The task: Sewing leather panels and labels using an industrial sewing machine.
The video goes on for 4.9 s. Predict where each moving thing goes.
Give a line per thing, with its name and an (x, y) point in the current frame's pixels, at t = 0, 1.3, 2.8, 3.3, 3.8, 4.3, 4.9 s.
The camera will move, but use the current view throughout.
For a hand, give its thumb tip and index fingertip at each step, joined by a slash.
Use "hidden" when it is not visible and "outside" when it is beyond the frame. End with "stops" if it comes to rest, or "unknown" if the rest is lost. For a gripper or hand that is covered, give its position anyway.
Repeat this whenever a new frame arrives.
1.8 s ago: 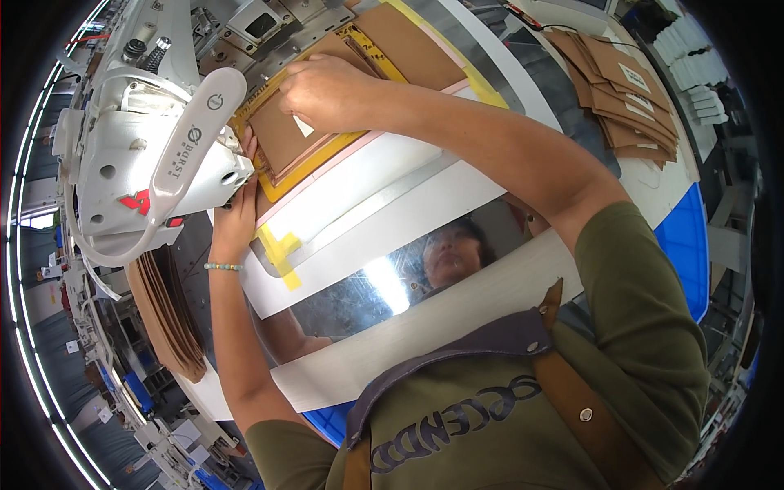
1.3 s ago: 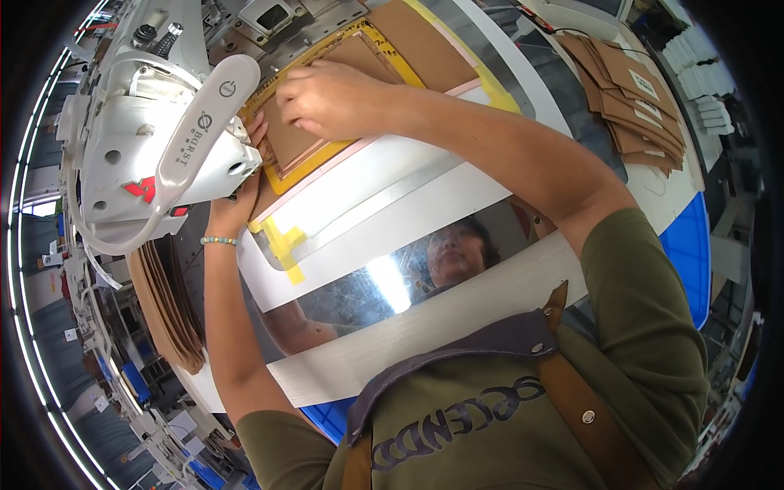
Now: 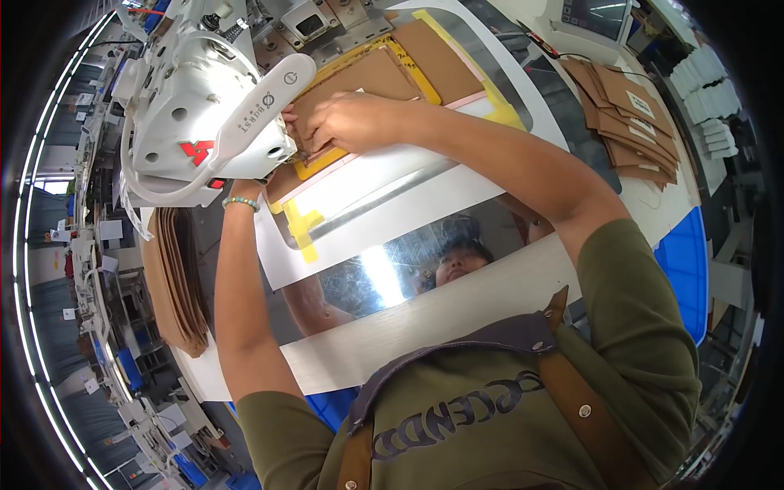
small brown pocket piece with white label: (350, 105) (362, 136) (381, 145) stops
large brown leather panel: (365, 108) (365, 108) (385, 153) (382, 151) (382, 150) (379, 155) (378, 157)
left hand: (290, 128)/(293, 121) (254, 175)/(256, 166) (375, 179)/(377, 145) (402, 159)/(395, 127) (415, 144)/(412, 110) (367, 196)/(356, 161) (371, 188)/(355, 152)
right hand: (331, 146)/(317, 155) (337, 141)/(318, 149) (421, 94)/(419, 91) (443, 111)/(419, 101) (446, 112)/(424, 100) (443, 116)/(426, 106) (447, 115)/(421, 99)

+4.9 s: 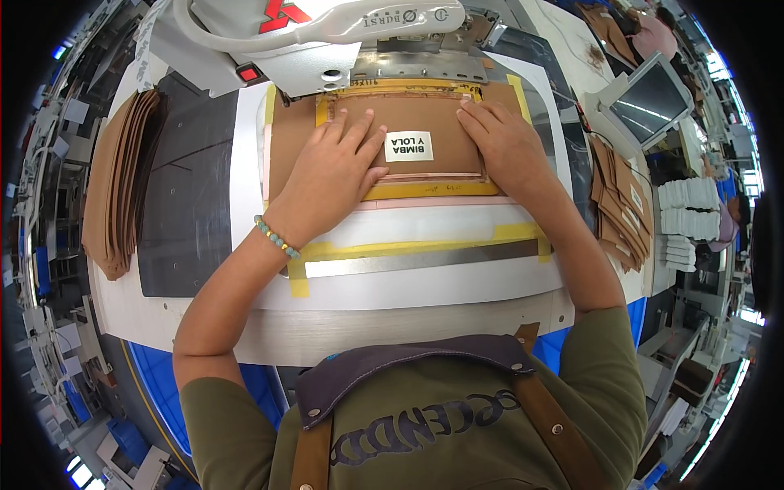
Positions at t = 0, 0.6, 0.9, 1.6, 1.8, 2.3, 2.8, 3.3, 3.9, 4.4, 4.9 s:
small brown pocket piece with white label: (407, 135) (408, 136) (408, 135) (407, 136) (407, 136) (401, 136) (372, 138) (337, 140) (301, 147) stops
large brown leather panel: (404, 143) (405, 144) (404, 144) (403, 144) (403, 145) (398, 145) (371, 145) (338, 148) (304, 153) stops
left hand: (379, 170)/(380, 128) (380, 169)/(379, 125) (379, 169)/(378, 125) (377, 168)/(377, 124) (376, 169)/(376, 124) (372, 169)/(373, 125) (388, 169)/(393, 133) (370, 160)/(373, 127) (345, 155)/(348, 125) (306, 186)/(322, 158) (323, 207)/(342, 170)
right hand: (480, 137)/(464, 112) (481, 139)/(463, 112) (481, 141)/(463, 115) (485, 141)/(466, 114) (484, 140)/(466, 114) (478, 141)/(460, 114) (453, 141)/(432, 115) (414, 142)/(395, 115) (389, 149)/(367, 127) (412, 144)/(389, 129) (384, 149)/(351, 133)

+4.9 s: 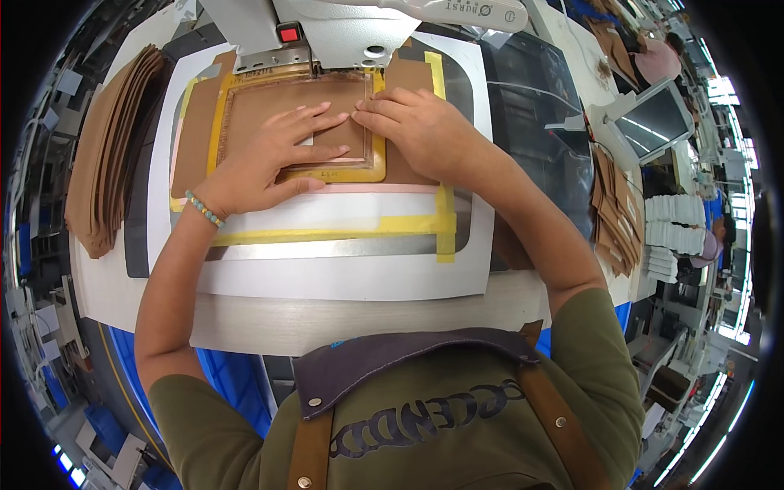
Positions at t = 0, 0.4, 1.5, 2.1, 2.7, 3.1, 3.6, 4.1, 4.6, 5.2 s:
small brown pocket piece with white label: (296, 121) (297, 118) (299, 73) (292, 66) (292, 66) (292, 66) (292, 66) (248, 114) (167, 171) (136, 361)
large brown leather panel: (301, 127) (302, 124) (305, 76) (309, 71) (309, 71) (309, 71) (423, 71) (266, 115) (190, 159) (141, 342)
left hand: (323, 189)/(344, 152) (325, 191)/(348, 150) (331, 125)/(347, 93) (240, 92)/(248, 71) (203, 104)/(203, 79) (263, 90)/(265, 67) (310, 83)/(304, 80) (161, 170)/(163, 168) (127, 201)/(125, 213) (125, 398)/(127, 399)
right hand: (392, 134)/(358, 115) (423, 121)/(394, 102) (464, 109)/(449, 90) (454, 114)/(438, 100) (489, 146)/(473, 127) (395, 204)/(383, 193) (391, 192)/(385, 184) (411, 179)/(398, 171) (408, 179)/(394, 171) (414, 170)/(397, 160)

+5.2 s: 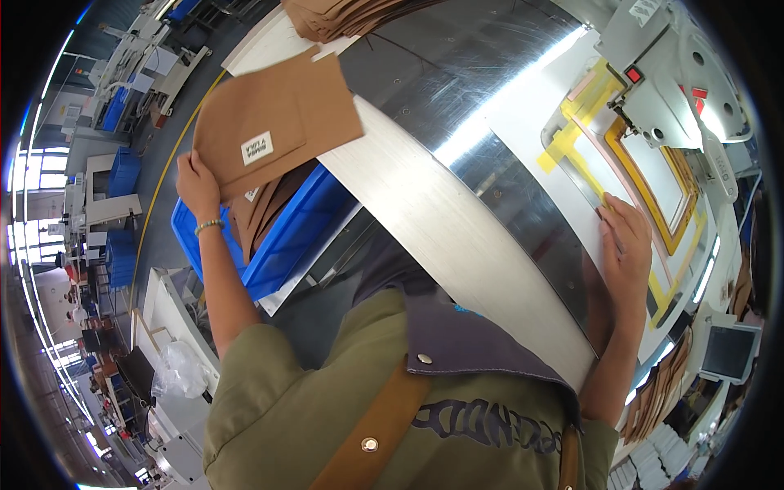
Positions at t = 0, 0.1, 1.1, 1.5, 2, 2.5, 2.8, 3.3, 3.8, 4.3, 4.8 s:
small brown pocket piece with white label: (251, 132) (243, 173) (270, 189) hidden hidden hidden hidden hidden hidden hidden hidden
large brown leather panel: (277, 124) (255, 163) (274, 182) hidden hidden hidden hidden hidden hidden hidden hidden
white backing strip: hidden hidden hidden (599, 184) (598, 181) (598, 180) (606, 172) (625, 190) (623, 187) (664, 249) hidden
left hand: (196, 151)/(195, 155) (201, 192)/(200, 199) (239, 69)/(233, 62) (586, 178)/(601, 157) (583, 178)/(583, 162) (583, 178)/(587, 163) (584, 174)/(592, 159) (570, 158)/(587, 138) (583, 172)/(595, 135) (576, 161)/(597, 130) (578, 171)/(596, 134)
right hand: (608, 227)/(604, 210) (608, 226)/(603, 210) (666, 233)/(667, 215) (613, 228)/(615, 208) (618, 226)/(617, 207) (603, 188)/(605, 184) (621, 184)/(621, 177) (638, 170)/(633, 162) (626, 157)/(623, 152) (668, 205)/(671, 207) (676, 220)/(675, 210)

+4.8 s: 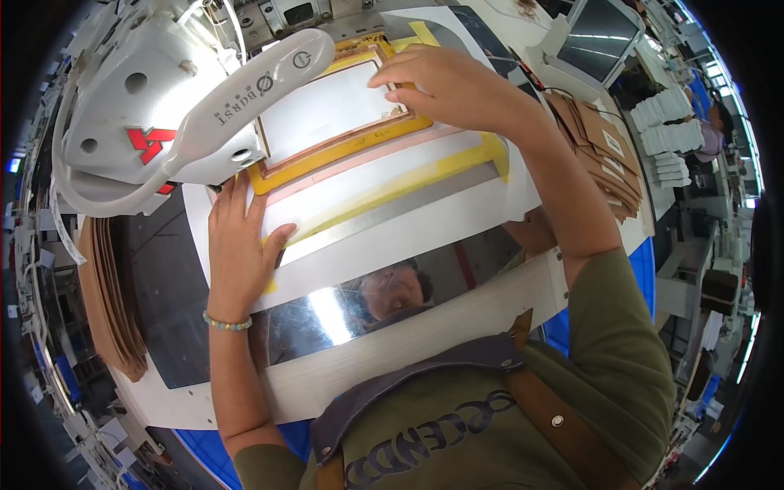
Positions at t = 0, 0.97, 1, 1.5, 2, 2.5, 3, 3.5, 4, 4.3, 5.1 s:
large brown leather panel: hidden hidden hidden hidden hidden hidden hidden (89, 290) (94, 271) (95, 265) (172, 261)
left hand: (293, 225)/(263, 179) (291, 229)/(260, 185) (290, 229)/(260, 186) (295, 226)/(260, 184) (298, 224)/(263, 179) (288, 222)/(263, 176) (291, 229)/(255, 183) (92, 289)/(87, 282) (93, 280)/(90, 268) (93, 267)/(92, 268) (188, 323)/(180, 306)
right hand: (389, 100)/(380, 90) (411, 112)/(378, 92) (412, 113)/(379, 94) (416, 109)/(387, 95) (413, 107)/(389, 104) (314, 128)/(305, 145) (403, 93)/(392, 99) outside outside (359, 419)/(345, 441) (291, 248)/(270, 246)

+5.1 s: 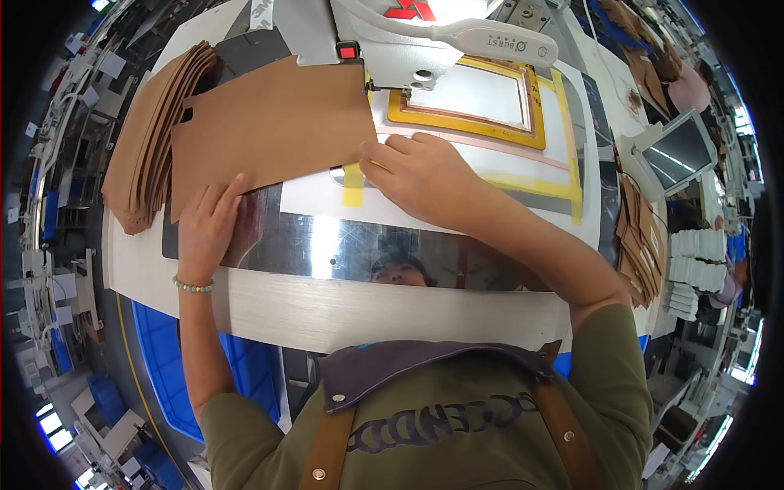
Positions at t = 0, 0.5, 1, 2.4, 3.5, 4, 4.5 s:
large brown leather panel: (270, 129) (280, 120) (443, 99) (460, 100) (530, 121) stops
small brown pocket piece with white label: (646, 233) (646, 233) (646, 233) (646, 233) (646, 233) (654, 228) (498, 87)
left hand: (234, 200)/(238, 179) (188, 205)/(192, 187) (313, 134)/(329, 114) (346, 159)/(348, 119) (403, 361)/(464, 285) outside (386, 225)/(402, 217)
right hand: (388, 179)/(372, 168) (377, 164)/(373, 162) (540, 173)/(541, 174) (550, 187)/(555, 156) (655, 203)/(661, 189) (659, 231)/(661, 235) (502, 86)/(493, 81)

